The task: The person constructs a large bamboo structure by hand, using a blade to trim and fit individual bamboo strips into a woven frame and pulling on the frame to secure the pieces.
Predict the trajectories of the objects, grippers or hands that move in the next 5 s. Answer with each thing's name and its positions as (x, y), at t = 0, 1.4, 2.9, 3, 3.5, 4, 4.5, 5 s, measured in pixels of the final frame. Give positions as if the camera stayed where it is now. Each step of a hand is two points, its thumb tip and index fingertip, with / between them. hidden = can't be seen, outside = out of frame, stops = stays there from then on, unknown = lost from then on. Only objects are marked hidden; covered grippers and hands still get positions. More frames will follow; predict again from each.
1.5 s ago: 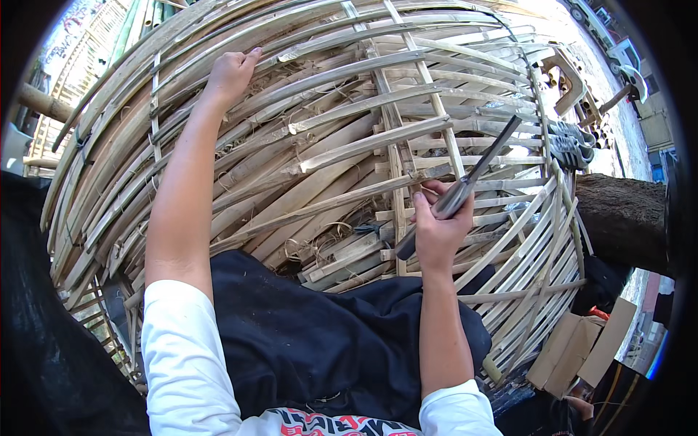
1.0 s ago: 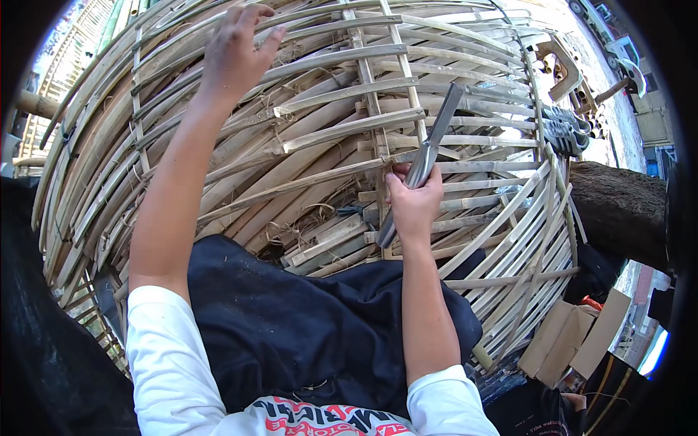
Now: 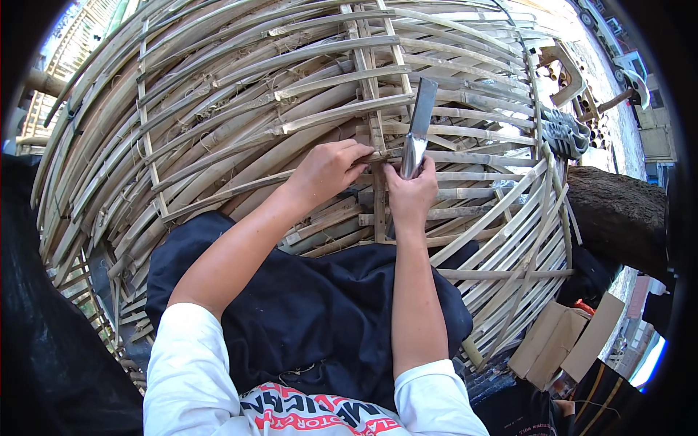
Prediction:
left hand: (362, 165)/(370, 148) (353, 169)/(378, 117) (354, 163)/(392, 122) (354, 162)/(393, 122) (361, 163)/(395, 122) (354, 159)/(391, 121) stops
right hand: (388, 165)/(411, 157) (387, 162)/(412, 160) (432, 225)/(434, 196) (430, 222)/(432, 189) (436, 223)/(439, 192) (429, 218)/(436, 186) (428, 212)/(437, 179) (431, 210)/(433, 179)

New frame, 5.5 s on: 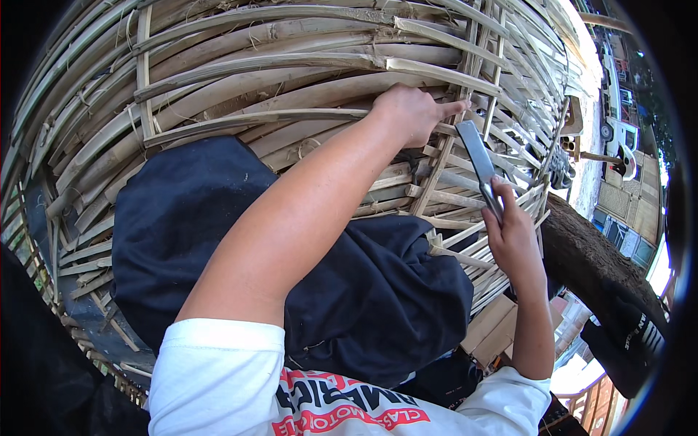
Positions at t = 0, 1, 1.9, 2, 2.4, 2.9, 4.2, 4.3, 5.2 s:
left hand: (417, 121)/(467, 108) (417, 124)/(467, 108) (418, 122)/(469, 107) (413, 125)/(464, 108) (410, 124)/(460, 106) (409, 112)/(456, 104) (404, 138)/(423, 100) (404, 133)/(423, 98) (421, 105)/(385, 109)
right hand: (489, 205)/(498, 179) (482, 210)/(490, 186) (474, 208)/(484, 183) (479, 209)/(492, 183) (500, 206)/(511, 182) (486, 210)/(498, 189) (447, 138)/(462, 126) (446, 134)/(461, 121) (438, 132)/(455, 119)

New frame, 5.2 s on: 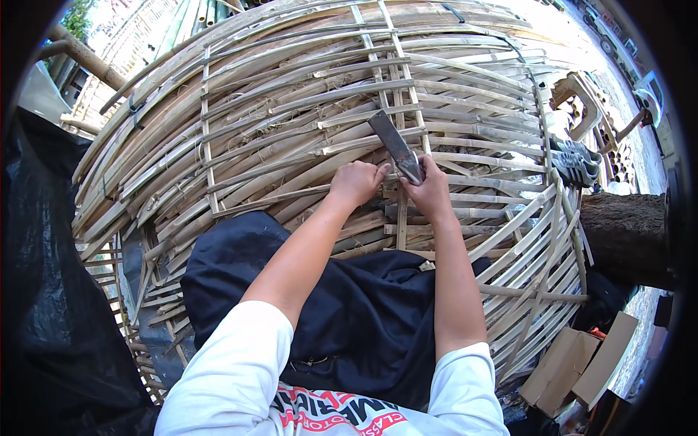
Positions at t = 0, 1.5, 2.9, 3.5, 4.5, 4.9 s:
left hand: (384, 165)/(366, 178) (385, 185)/(369, 129) unknown
right hand: (404, 179)/(415, 164) (407, 179)/(419, 165) (424, 214)/(428, 186) (427, 219)/(432, 188) (443, 244)/(444, 213) (442, 232)/(443, 199)

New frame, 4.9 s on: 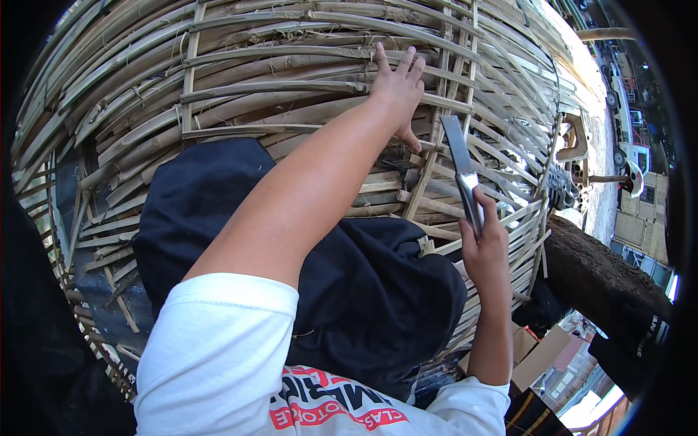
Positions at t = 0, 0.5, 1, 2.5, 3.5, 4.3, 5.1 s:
left hand: (413, 145)/(412, 79) (411, 142)/(412, 77) (413, 154)/(418, 84) (417, 138)/(436, 91) (388, 146)/(398, 128) (392, 150)/(399, 132) (394, 146)/(402, 126)
right hand: (466, 222)/(478, 191) (456, 221)/(466, 194) (467, 219)/(478, 187) (445, 144)/(460, 143) (470, 211)/(485, 187) (460, 210)/(478, 187) (466, 226)/(485, 200)

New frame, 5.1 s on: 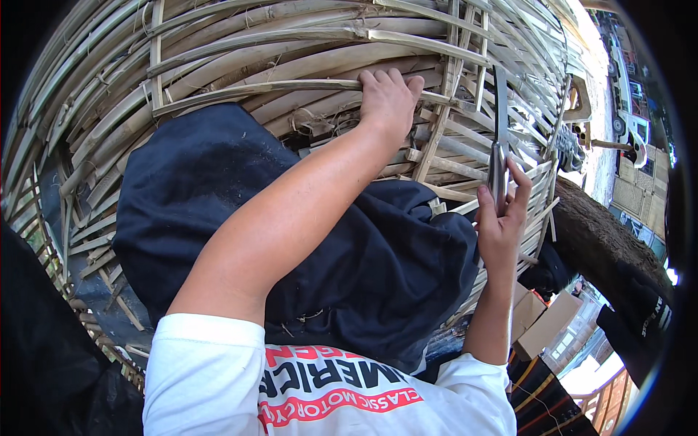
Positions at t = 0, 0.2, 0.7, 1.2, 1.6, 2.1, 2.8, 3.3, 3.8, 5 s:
long thin bamboo strip: (305, 84) (303, 82) (302, 84) (304, 92) (299, 86) (301, 83) (313, 81) (289, 80) (293, 81) (308, 81)
left hand: (397, 99)/(405, 78) (397, 98)/(403, 75) (391, 95)/(398, 77) (395, 103)/(402, 86) (394, 103)/(401, 87) (393, 97)/(403, 77) (406, 99)/(405, 74) (407, 89)/(426, 55) (412, 94)/(408, 74) (438, 103)/(412, 81)
right hand: (484, 189)/(504, 162) (477, 185)/(496, 158) (466, 187)/(476, 160) (475, 182)/(485, 155) (468, 187)/(476, 159) (483, 182)/(494, 153) (479, 171)/(504, 153) (463, 163)/(485, 147) (448, 161)/(466, 139) (449, 165)/(466, 147)

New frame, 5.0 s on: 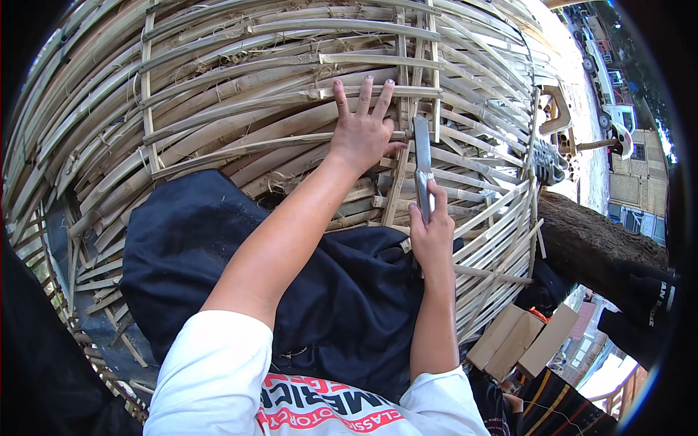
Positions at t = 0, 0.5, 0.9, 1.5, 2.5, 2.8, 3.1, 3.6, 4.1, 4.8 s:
left hand: (401, 148)/(376, 131) (401, 146)/(377, 124) (403, 146)/(381, 124) (406, 147)/(383, 126) (405, 147)/(380, 123) (404, 148)/(381, 121) (406, 146)/(385, 113) (397, 136)/(387, 113) (403, 143)/(390, 108) (407, 147)/(391, 105)
right hand: (416, 206)/(431, 186) (430, 207)/(442, 181) (437, 218)/(442, 188) (443, 214)/(449, 181) (446, 215)/(450, 185) (446, 214)/(448, 183) (450, 201)/(460, 171) (450, 209)/(452, 181) (454, 209)/(459, 180) (457, 199)/(465, 167)

